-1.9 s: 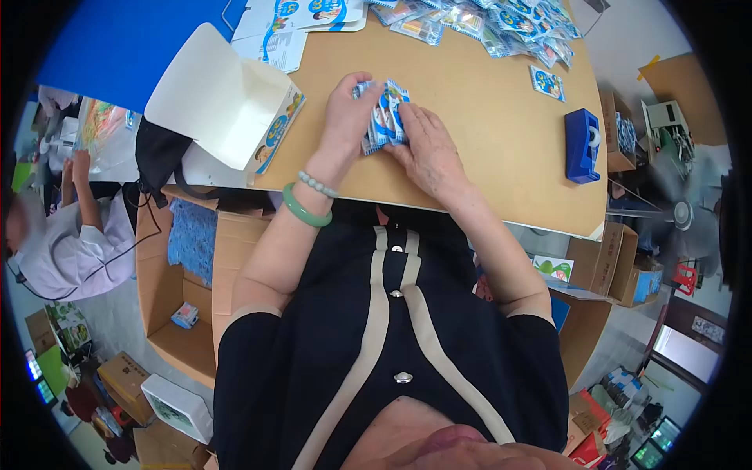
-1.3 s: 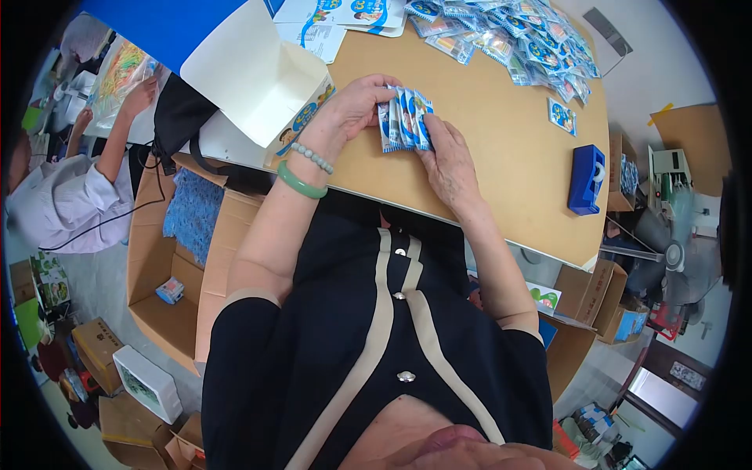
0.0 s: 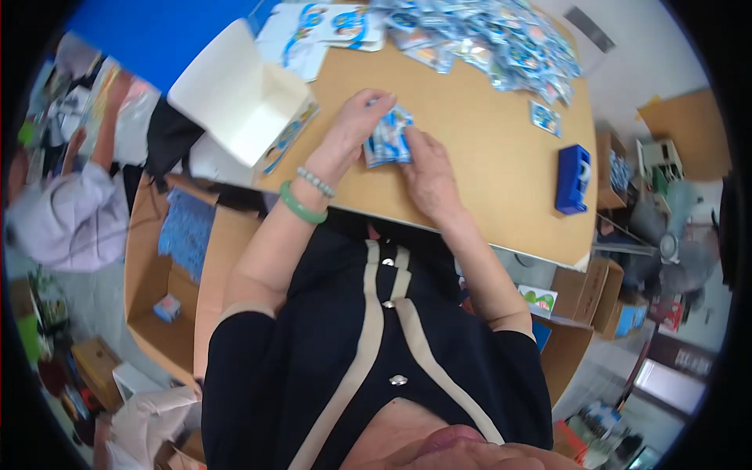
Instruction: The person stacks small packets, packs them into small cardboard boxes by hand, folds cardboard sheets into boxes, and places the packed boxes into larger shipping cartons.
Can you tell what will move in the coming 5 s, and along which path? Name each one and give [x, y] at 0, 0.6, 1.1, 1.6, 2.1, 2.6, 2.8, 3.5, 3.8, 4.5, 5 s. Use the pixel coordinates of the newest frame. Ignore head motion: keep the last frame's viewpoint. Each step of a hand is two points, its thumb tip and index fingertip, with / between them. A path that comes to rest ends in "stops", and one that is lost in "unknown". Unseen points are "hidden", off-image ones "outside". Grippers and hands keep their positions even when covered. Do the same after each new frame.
stack of blue and white packets: [388, 136] [385, 135] [385, 128] [391, 128] [393, 129] [394, 135] [397, 134] [403, 135] [403, 135] [394, 133] [405, 136]
small blue and white packet: [545, 117] [542, 115] [402, 111] [395, 110] [400, 115] hidden hidden hidden hidden hidden hidden
small blue and white packet: [429, 55] [429, 55] [429, 55] [426, 53] [450, 114] [401, 133] [402, 133] [406, 132] [408, 132] hidden hidden
small blue and white packet: hidden hidden hidden hidden hidden hidden hidden [530, 79] [502, 101] [400, 131] [410, 134]
small blue and white packet: hidden hidden hidden hidden hidden hidden hidden [503, 78] [489, 84] [489, 91] [487, 90]
small blue and white packet: hidden hidden hidden hidden hidden hidden hidden hidden [516, 89] [526, 107] [526, 107]
left hand: [396, 104]/[395, 103] [389, 114]/[380, 103] [390, 106]/[378, 97] [388, 108]/[379, 101] [392, 111]/[386, 102] [396, 109]/[387, 102] [401, 107]/[389, 97] [400, 120]/[393, 97] [399, 120]/[392, 98] [400, 117]/[384, 95] [404, 127]/[389, 97]
right hand: [404, 160]/[408, 126] [541, 117]/[543, 112] [399, 116]/[401, 119] [429, 67]/[435, 57] [449, 124]/[451, 113] [419, 138]/[416, 114] [415, 140]/[410, 119] [521, 78]/[526, 68] [504, 116]/[505, 109] [405, 132]/[404, 135] [478, 94]/[476, 82]

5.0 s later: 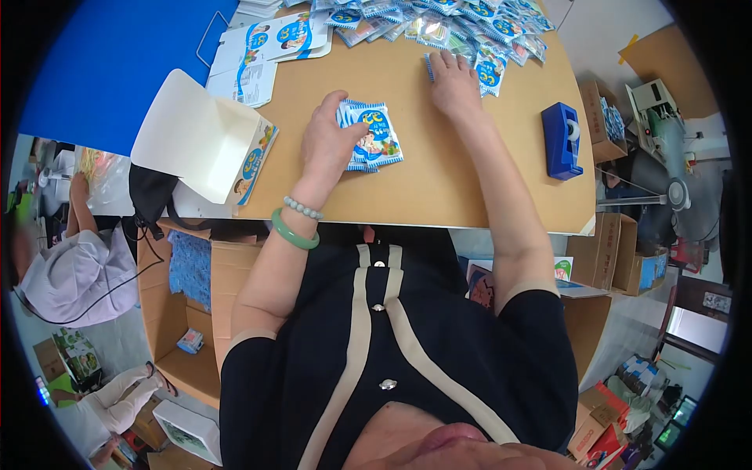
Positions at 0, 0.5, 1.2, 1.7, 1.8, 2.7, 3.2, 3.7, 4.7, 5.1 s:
stack of blue and white packets: [368, 136] [368, 135] [381, 136] [378, 129] [380, 132] [384, 128] [391, 127] [391, 128] [387, 126] [398, 128]
small blue and white packet: [444, 67] [375, 132] [387, 132] hidden hidden hidden hidden hidden hidden hidden
small blue and white packet: [468, 82] [464, 105] [459, 105] [385, 120] [386, 123] hidden hidden hidden hidden hidden
small blue and white packet: [489, 72] [489, 72] [489, 72] [489, 72] [489, 72] [389, 122] [398, 124] [398, 125] hidden hidden
small blue and white packet: hidden hidden hidden hidden hidden [464, 50] [454, 36] [477, 82] [398, 124] [414, 126]
small blue and white packet: hidden hidden hidden hidden hidden hidden [425, 29] [468, 119] [468, 119] [467, 111]
left hand: [364, 128]/[344, 100] [366, 120]/[346, 97] [374, 129]/[360, 103] [383, 120]/[364, 94] [383, 122]/[368, 94] [387, 114]/[372, 90] [382, 119]/[378, 101] [381, 120]/[376, 102] [389, 117]/[379, 95] [392, 125]/[378, 96]
right hand: [438, 73]/[433, 61] [387, 107]/[393, 92] [473, 113]/[464, 97] [387, 137]/[389, 124] [392, 140]/[390, 125] [401, 131]/[395, 122] [432, 38]/[436, 32] [488, 93]/[482, 86] [396, 140]/[402, 119] [471, 120]/[475, 110]

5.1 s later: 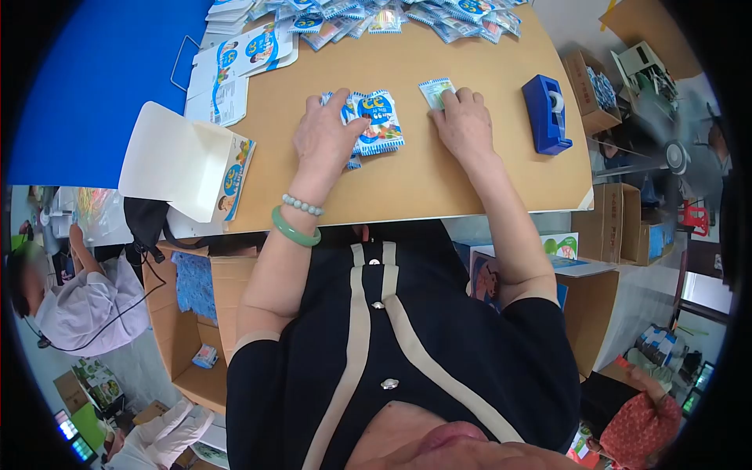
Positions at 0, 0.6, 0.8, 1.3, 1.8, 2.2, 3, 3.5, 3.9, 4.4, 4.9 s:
stack of blue and white packets: [369, 125] [366, 126] [364, 124] [350, 123] [362, 120] [368, 120] [322, 121] [322, 121] [314, 125] [329, 121] [340, 119]
small blue and white packet: [439, 96] [401, 109] [381, 120] [376, 117] [378, 111] [362, 113] [331, 118] [332, 117] hidden hidden hidden
small blue and white packet: hidden hidden hidden hidden hidden hidden [381, 16] [392, 25] [316, 120] [322, 116] [349, 114]
left hand: [363, 123]/[345, 96] [362, 124]/[345, 98] [359, 124]/[343, 97] [319, 100]/[318, 97] [351, 103]/[334, 105] [363, 106]/[338, 104] [324, 118]/[272, 91] [323, 120]/[271, 93] [310, 108]/[274, 100] [322, 123]/[302, 127] [322, 113]/[302, 115]
right hand: [446, 106]/[448, 94] [422, 112]/[425, 97] [396, 116]/[399, 101] [379, 119]/[393, 112] [377, 126]/[392, 116] [380, 125]/[391, 117] [343, 80]/[345, 77] [395, 28]/[407, 32] [329, 127]/[339, 117] [330, 138]/[337, 119] [362, 126]/[365, 108]

